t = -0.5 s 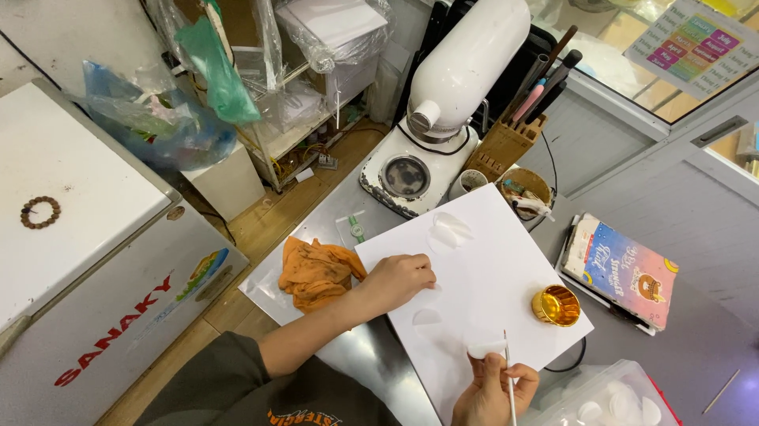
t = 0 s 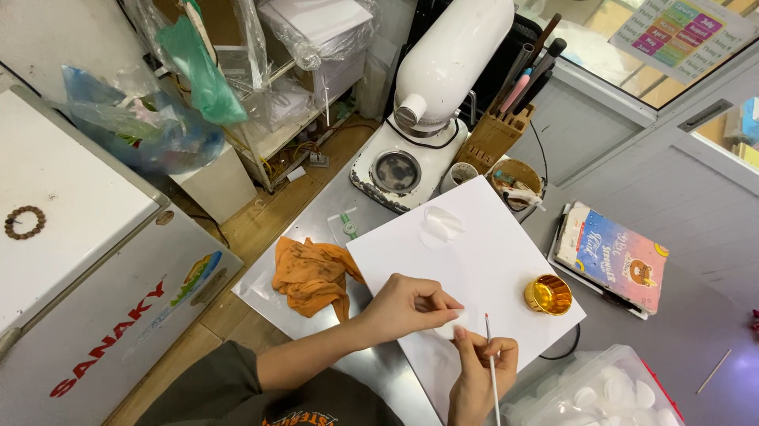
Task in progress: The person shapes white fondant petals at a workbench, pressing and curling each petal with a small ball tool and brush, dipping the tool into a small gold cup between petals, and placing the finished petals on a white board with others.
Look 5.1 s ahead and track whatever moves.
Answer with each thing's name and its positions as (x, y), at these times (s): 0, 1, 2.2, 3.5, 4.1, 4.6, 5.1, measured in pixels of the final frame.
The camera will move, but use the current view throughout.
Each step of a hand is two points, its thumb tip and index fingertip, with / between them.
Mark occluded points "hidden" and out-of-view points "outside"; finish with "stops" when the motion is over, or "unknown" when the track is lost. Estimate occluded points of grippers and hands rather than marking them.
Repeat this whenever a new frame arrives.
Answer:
thin white brush: (492, 369) (490, 381) (502, 381) outside outside hidden hidden
white fondant petal: (463, 333) (459, 337) (468, 348) outside hidden hidden hidden
white fondant petal: (435, 232) (435, 232) (435, 232) (435, 232) (435, 232) (427, 228) (436, 280)
left hand: (451, 315)/(440, 320) (459, 329)/(463, 316) (463, 353)/(477, 337) outside (484, 402)/(502, 351) (422, 238)/(422, 222) (434, 290)/(433, 270)
right hand: (461, 332)/(486, 348) (465, 342)/(489, 364) (474, 354)/(494, 367) outside outside unknown

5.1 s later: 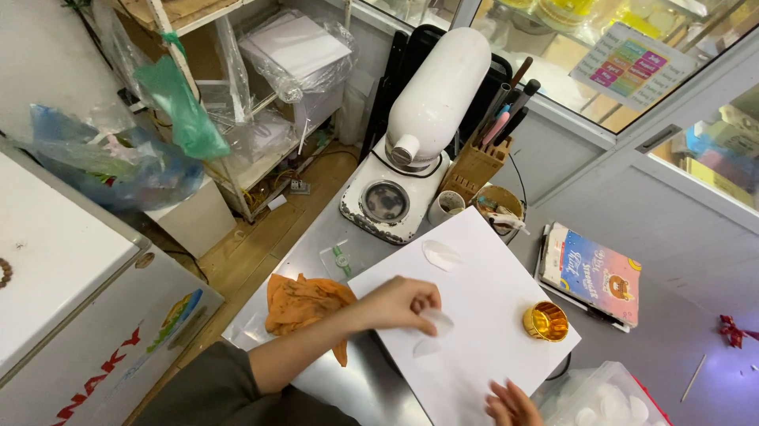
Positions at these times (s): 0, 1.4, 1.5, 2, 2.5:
white fondant petal: (435, 322) (469, 358) (464, 356) (468, 362) (473, 374)
left hand: (433, 333)/(431, 310) (470, 352)/(479, 338) (467, 349)/(474, 338) (465, 346)/(480, 342) (468, 351)/(486, 341)

